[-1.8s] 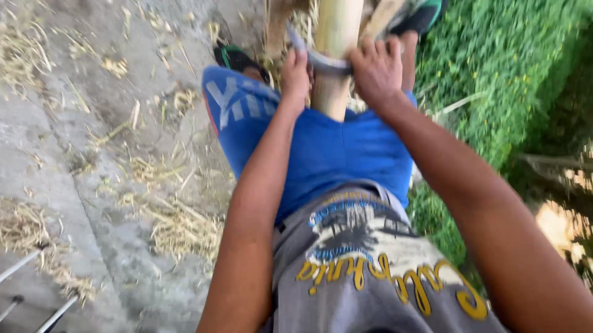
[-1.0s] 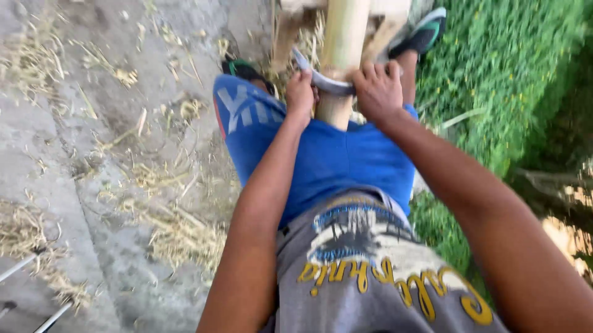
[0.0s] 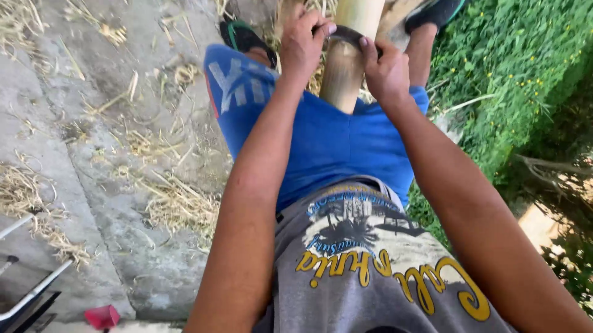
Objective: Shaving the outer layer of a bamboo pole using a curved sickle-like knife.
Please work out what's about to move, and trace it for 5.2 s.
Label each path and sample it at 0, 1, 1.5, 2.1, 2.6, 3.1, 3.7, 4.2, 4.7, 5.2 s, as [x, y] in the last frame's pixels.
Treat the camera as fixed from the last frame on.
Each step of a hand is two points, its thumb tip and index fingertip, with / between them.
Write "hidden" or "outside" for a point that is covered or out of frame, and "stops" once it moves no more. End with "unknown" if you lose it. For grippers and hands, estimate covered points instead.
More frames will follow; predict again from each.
curved sickle knife: [347, 34] [354, 44] [352, 45] [351, 45] [350, 37] [353, 48] [355, 46] [351, 46] [355, 55] [350, 52]
left hand: [335, 31]/[326, 32] [340, 40]/[330, 39] [339, 38]/[328, 40] [338, 37]/[328, 36] [336, 39]/[328, 40] [333, 38]/[328, 40] [340, 40]/[330, 40] [336, 35]/[327, 35] [336, 37]/[325, 37] [332, 46]/[322, 42]
right hand: [364, 38]/[369, 53] [371, 50]/[376, 64] [368, 50]/[376, 64] [368, 49]/[377, 62] [366, 43]/[374, 57] [367, 52]/[375, 66] [371, 51]/[375, 62] [367, 50]/[376, 64] [369, 58]/[376, 72] [366, 59]/[377, 68]

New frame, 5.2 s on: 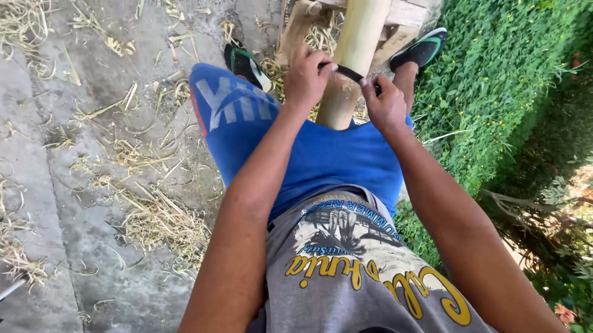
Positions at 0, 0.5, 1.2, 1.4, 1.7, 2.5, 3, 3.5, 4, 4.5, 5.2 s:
curved sickle knife: [350, 73] [345, 98] [343, 85] [342, 84] [342, 83] [383, 90] [356, 64] [350, 67] [352, 67] [345, 65] [340, 96]
left hand: [335, 66]/[326, 61] [324, 75]/[325, 87] [318, 64]/[324, 75] [316, 59]/[322, 71] [316, 56]/[321, 67] [344, 67]/[340, 62] [320, 70]/[313, 72] [335, 51]/[330, 45] [341, 50]/[335, 47] [328, 48]/[319, 47] [317, 63]/[317, 76]
right hand: [364, 80]/[373, 90] [374, 103]/[372, 100] [371, 90]/[368, 85] [368, 96]/[365, 86] [370, 86]/[369, 82] [377, 120]/[381, 118] [373, 82]/[365, 95] [361, 83]/[356, 98] [362, 83]/[357, 98] [355, 76]/[355, 88] [367, 101]/[366, 90]

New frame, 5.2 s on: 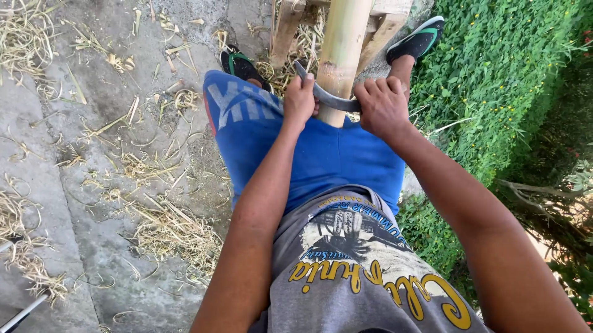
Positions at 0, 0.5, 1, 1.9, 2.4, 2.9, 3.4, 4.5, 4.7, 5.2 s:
curved sickle knife: [336, 103] [337, 84] [335, 84] [344, 59] [361, 50] [365, 48] [357, 58] [412, 28] [428, 35] [430, 66]
bamboo pole: [342, 49] [342, 49] [342, 49] [342, 49] [349, 54] [352, 53] [353, 45] [356, 38] stops
left hand: [311, 72]/[313, 85] [308, 64]/[313, 77] [306, 66]/[315, 76] [302, 47]/[307, 66] [318, 91]/[311, 96] [325, 99]/[316, 103] [335, 111]/[326, 113] [339, 99]/[330, 101] [361, 120]/[368, 101] [350, 25]/outside
right hand: [364, 105]/[362, 95] [373, 81]/[371, 69] [367, 75]/[369, 64] [367, 81]/[374, 71] [373, 69]/[373, 82] [378, 63]/[374, 79] [366, 74]/[362, 88] [417, 40]/[402, 58] [428, 53]/[407, 64] [439, 86]/[413, 91]

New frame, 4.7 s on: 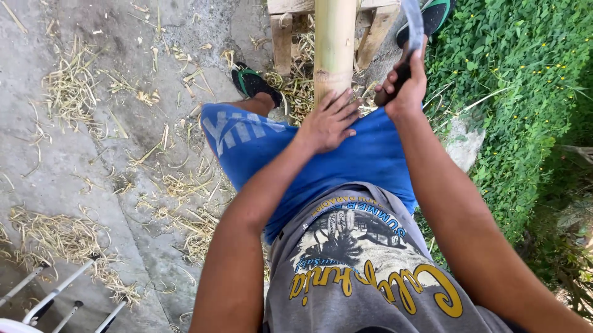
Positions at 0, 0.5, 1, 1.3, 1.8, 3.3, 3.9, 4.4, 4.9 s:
curved sickle knife: [415, 30] [427, 59] [404, 41] [343, 86] [327, 110] [333, 101] [334, 100] [337, 98] [339, 75]
left hand: [357, 132]/[361, 111] [329, 38]/outside [342, 99]/[330, 64] [289, 75]/[291, 81] [301, 98]/[303, 102] [272, 72]/[292, 89] [274, 70]/[293, 82] [281, 63]/[296, 82] [326, 65]/[315, 68]
right hand: [419, 50]/[399, 64] [441, 80]/[413, 88] [395, 78]/[396, 67] [374, 116]/[371, 99] [367, 105]/[396, 74] [381, 51]/[383, 50] [384, 51]/[386, 49] [359, 98]/[365, 89] [353, 77]/[355, 95]

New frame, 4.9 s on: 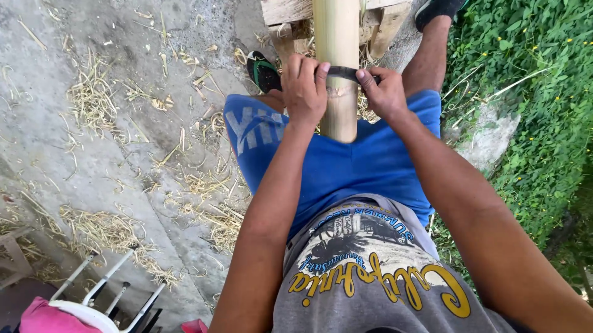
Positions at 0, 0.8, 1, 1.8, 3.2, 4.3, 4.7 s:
curved sickle knife: [344, 72] [342, 78] [344, 87] [344, 90] [349, 83] [342, 90] [340, 83]
left hand: [327, 64]/[317, 67] [326, 71]/[316, 74] [330, 78]/[320, 81] [327, 81]/[318, 83] [337, 77]/[327, 77] [327, 80]/[317, 83] [325, 70]/[314, 73]
right hand: [359, 72]/[364, 90] [358, 80]/[368, 92] [358, 86]/[368, 96] [357, 88]/[370, 98] [363, 85]/[368, 94] [357, 86]/[365, 95] [356, 77]/[366, 85]

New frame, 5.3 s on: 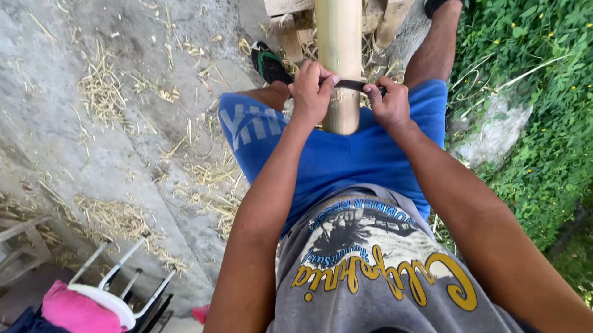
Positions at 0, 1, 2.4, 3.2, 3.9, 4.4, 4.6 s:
curved sickle knife: [351, 84] [344, 79] [346, 91] [390, 34] [389, 41] [349, 68] [347, 73]
left hand: [337, 80]/[328, 81] [323, 65]/[314, 68] [330, 86]/[319, 90] [356, 129]/[326, 109] [343, 78]/[313, 66] [326, 62]/[319, 44] [324, 78]/[323, 51]
right hand: [366, 87]/[377, 96] [359, 71]/[371, 78] [359, 90]/[374, 95] [420, 51]/[400, 75] [415, 63]/[393, 86] [368, 72]/[362, 92] [365, 77]/[357, 92]

